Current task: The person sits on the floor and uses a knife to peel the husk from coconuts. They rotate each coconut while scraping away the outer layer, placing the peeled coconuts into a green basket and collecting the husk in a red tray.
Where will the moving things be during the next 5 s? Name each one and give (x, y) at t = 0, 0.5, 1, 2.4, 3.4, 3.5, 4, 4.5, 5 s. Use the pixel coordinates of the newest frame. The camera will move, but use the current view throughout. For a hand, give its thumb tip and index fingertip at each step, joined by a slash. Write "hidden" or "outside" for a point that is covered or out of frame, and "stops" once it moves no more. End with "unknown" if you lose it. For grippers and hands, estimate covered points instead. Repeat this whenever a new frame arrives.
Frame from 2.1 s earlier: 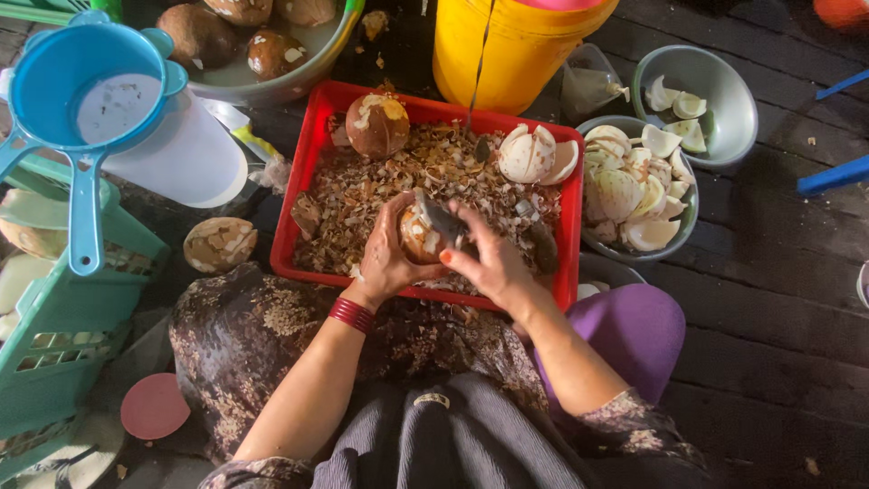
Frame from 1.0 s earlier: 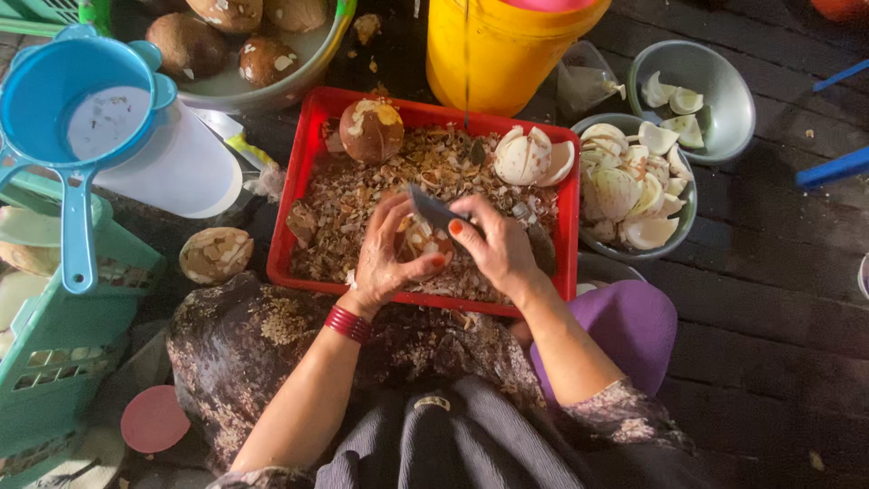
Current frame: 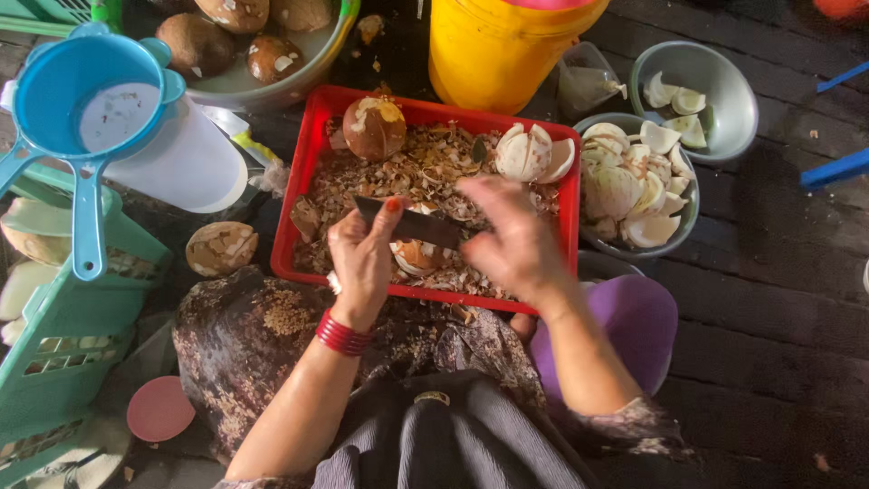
partly peeled brown coconut: (420, 247) (429, 234) (425, 232) (434, 238) (423, 224) (423, 224) (426, 228) stops
large knife with wooden handle: (424, 228) (476, 206) (440, 251) hidden (442, 241) (443, 241) (474, 263) (457, 240) (451, 247)
left hand: (390, 204)/(403, 209) (453, 272)/(404, 193) (442, 275)/(422, 202) (449, 265)/(427, 196) (439, 270)/(429, 200) (437, 270)/(428, 200) (444, 243)/(426, 209) (436, 238)/(423, 219) (435, 235)/(418, 217)
right hand: (482, 244)/(469, 192) (474, 233)/(476, 203) (427, 264)/(448, 200) (431, 203)/(441, 202) (436, 255)/(444, 199) (437, 256)/(443, 202) (471, 229)/(452, 206) (462, 246)/(458, 216) (450, 249)/(447, 206)

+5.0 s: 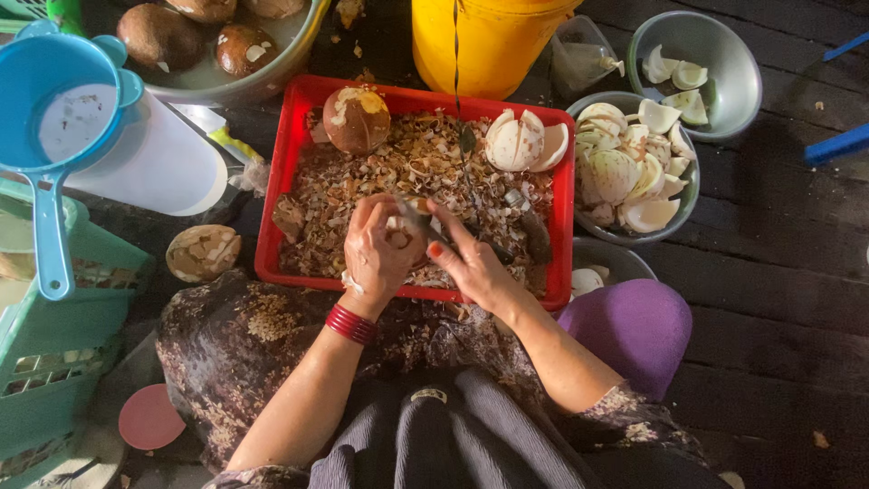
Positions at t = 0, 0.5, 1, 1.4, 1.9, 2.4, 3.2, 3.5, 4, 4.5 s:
large knife with wooden handle: (437, 239) (473, 274) (438, 243) (430, 246) (431, 246) (430, 248) (428, 237) (415, 242) (417, 254) (415, 253)
small piece of coconut flesh: hidden (405, 214) (414, 212) (415, 218) (420, 224) (420, 220) (410, 234) (414, 236) (420, 239) hidden
left hand: (422, 227)/(403, 208) (423, 224)/(405, 210) (416, 240)/(416, 215) (410, 236)/(412, 210) (421, 240)/(419, 220) (412, 236)/(416, 214) (412, 230)/(417, 226) (410, 234)/(415, 213) (404, 232)/(413, 228) (403, 237)/(414, 224)
right hand: (436, 242)/(433, 196) (461, 217)/(444, 189) (431, 256)/(426, 191) (428, 262)/(428, 196) (429, 260)/(432, 222) (430, 265)/(436, 202) (426, 252)/(424, 213) (416, 258)/(426, 209) (421, 269)/(424, 215) (410, 261)/(424, 224)

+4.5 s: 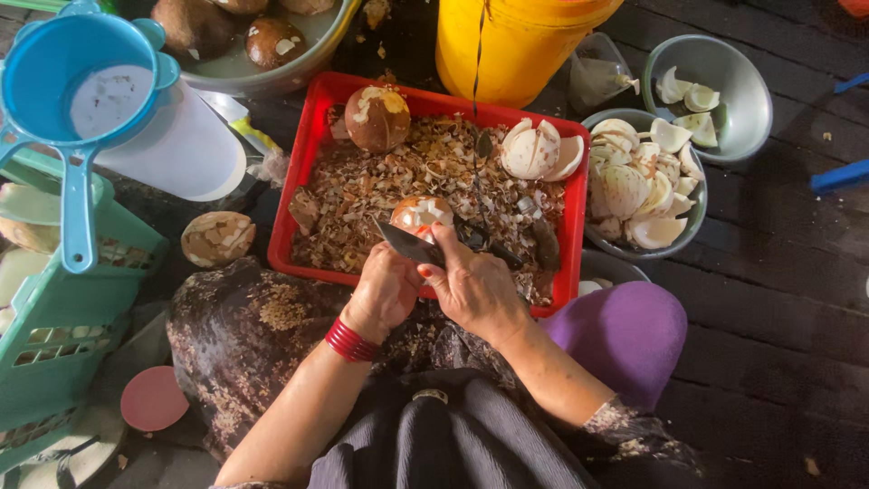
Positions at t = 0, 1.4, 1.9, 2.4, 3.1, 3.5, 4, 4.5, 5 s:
large knife with wooden handle: (426, 253) (441, 237) (442, 236) (439, 238) (467, 224) (437, 242) (437, 233) stops
left hand: (414, 236)/(426, 224) (424, 226)/(428, 206) (429, 229)/(430, 211) (432, 234)/(433, 217) (432, 230)/(436, 212) (427, 230)/(435, 206) (429, 231)/(434, 219) (431, 234)/(436, 224) (426, 233)/(427, 209)
right hand: (422, 260)/(437, 224) (451, 243)/(447, 196) (445, 244)/(446, 193) (433, 245)/(443, 217) (470, 213)/(462, 178) (429, 253)/(441, 195) (430, 243)/(441, 213) (438, 237)/(442, 222) (437, 243)/(439, 218)

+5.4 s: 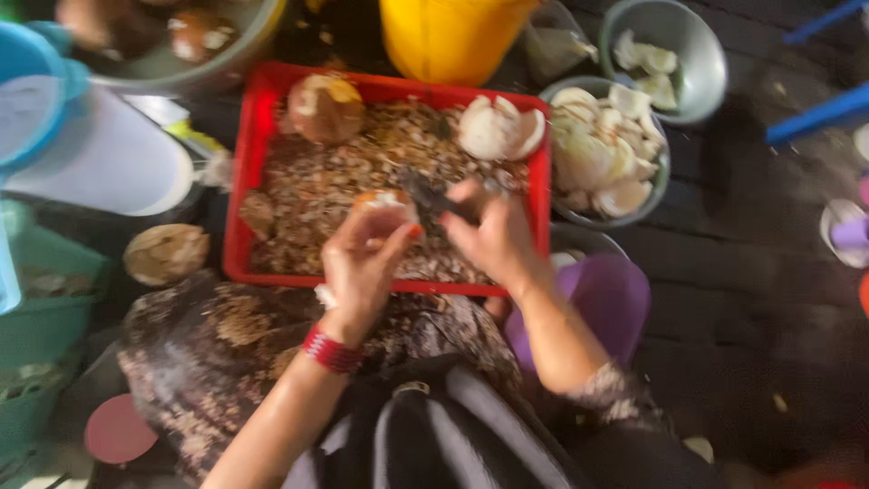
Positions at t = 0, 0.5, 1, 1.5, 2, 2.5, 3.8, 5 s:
large knife with wooden handle: (437, 204) (610, 218) (497, 224) (463, 258) (409, 238) (407, 232) (399, 233) (399, 232)
left hand: (408, 230)/(402, 216) (340, 209)/(333, 196) (417, 265)/(373, 182) (413, 259)/(365, 188) (421, 260)/(368, 186) (422, 251)/(380, 189) (413, 254)/(374, 190) (414, 251)/(387, 193)
right hand: (455, 217)/(453, 208) (624, 155)/(620, 161) (482, 191)/(477, 175) (442, 207)/(434, 190) (395, 247)/(421, 204) (398, 241)/(420, 214) (392, 244)/(414, 195) (396, 246)/(416, 192)

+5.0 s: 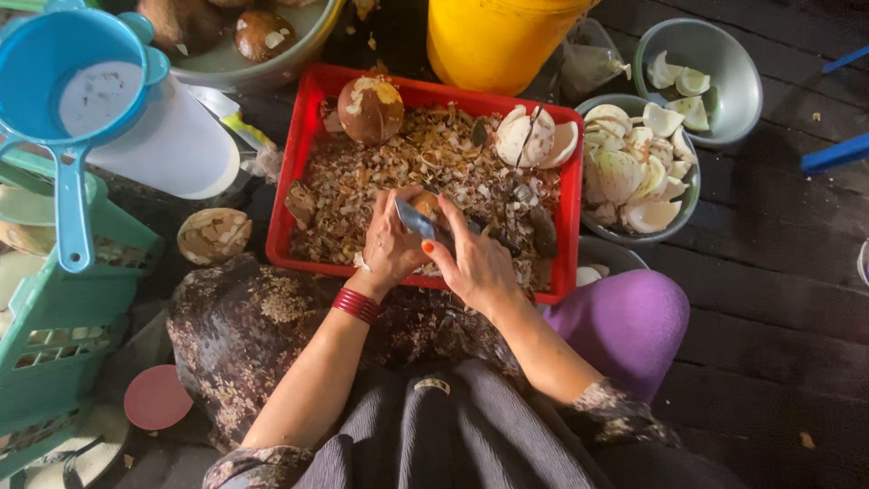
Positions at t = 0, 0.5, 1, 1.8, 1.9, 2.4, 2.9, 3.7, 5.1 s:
large knife with wooden handle: (429, 230) (464, 267) (422, 232) (475, 271) (462, 245) (437, 206) (427, 211) (430, 231) (443, 229)
left hand: (440, 250)/(418, 192) (439, 248)/(421, 196) (439, 239)/(411, 185) (440, 263)/(402, 190) (444, 260)/(402, 188) (444, 255)/(408, 189) (447, 249)/(410, 191) (439, 238)/(412, 184) (442, 258)/(401, 181)
right hand: (426, 242)/(446, 192) (436, 189)/(438, 200) (418, 246)/(444, 194) (459, 212)/(448, 212) (447, 223)/(442, 196) (439, 215)/(447, 200) (433, 215)/(447, 207) (426, 235)/(451, 187) (442, 229)/(445, 189)

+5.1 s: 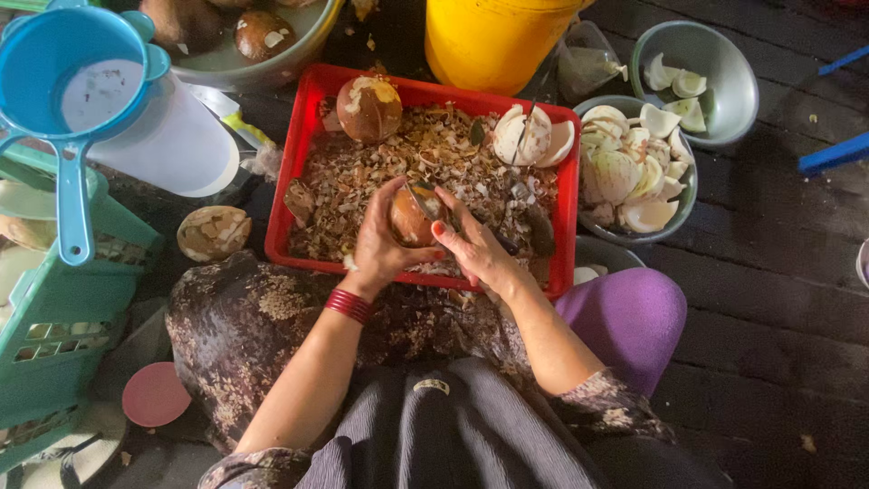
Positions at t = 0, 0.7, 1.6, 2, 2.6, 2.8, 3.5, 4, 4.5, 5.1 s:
large knife with wooden handle: (443, 225) (451, 222) (466, 240) (424, 211) (473, 266) (488, 268) (512, 175) (504, 186) stops
small dark-handled peeling knife: (495, 236) (495, 236) (495, 236) (495, 236) (495, 236) (495, 236) (495, 236) (472, 222) (473, 206) (473, 181)
left hand: (441, 255)/(401, 178) (444, 247)/(417, 183) (443, 257)/(413, 184) (443, 251)/(413, 186) (440, 255)/(396, 187) (435, 261)/(392, 186) (437, 252)/(401, 185) (436, 253)/(399, 186) (437, 253)/(388, 177) (446, 250)/(411, 182)
right hand: (441, 225)/(445, 187) (434, 196)/(436, 198) (443, 183)/(439, 197) (421, 221)/(436, 195) (469, 199)/(455, 204) (471, 196)/(449, 207) (508, 194)/(520, 163) (488, 244)/(482, 213) (479, 227)/(476, 209) (469, 190)/(448, 191)

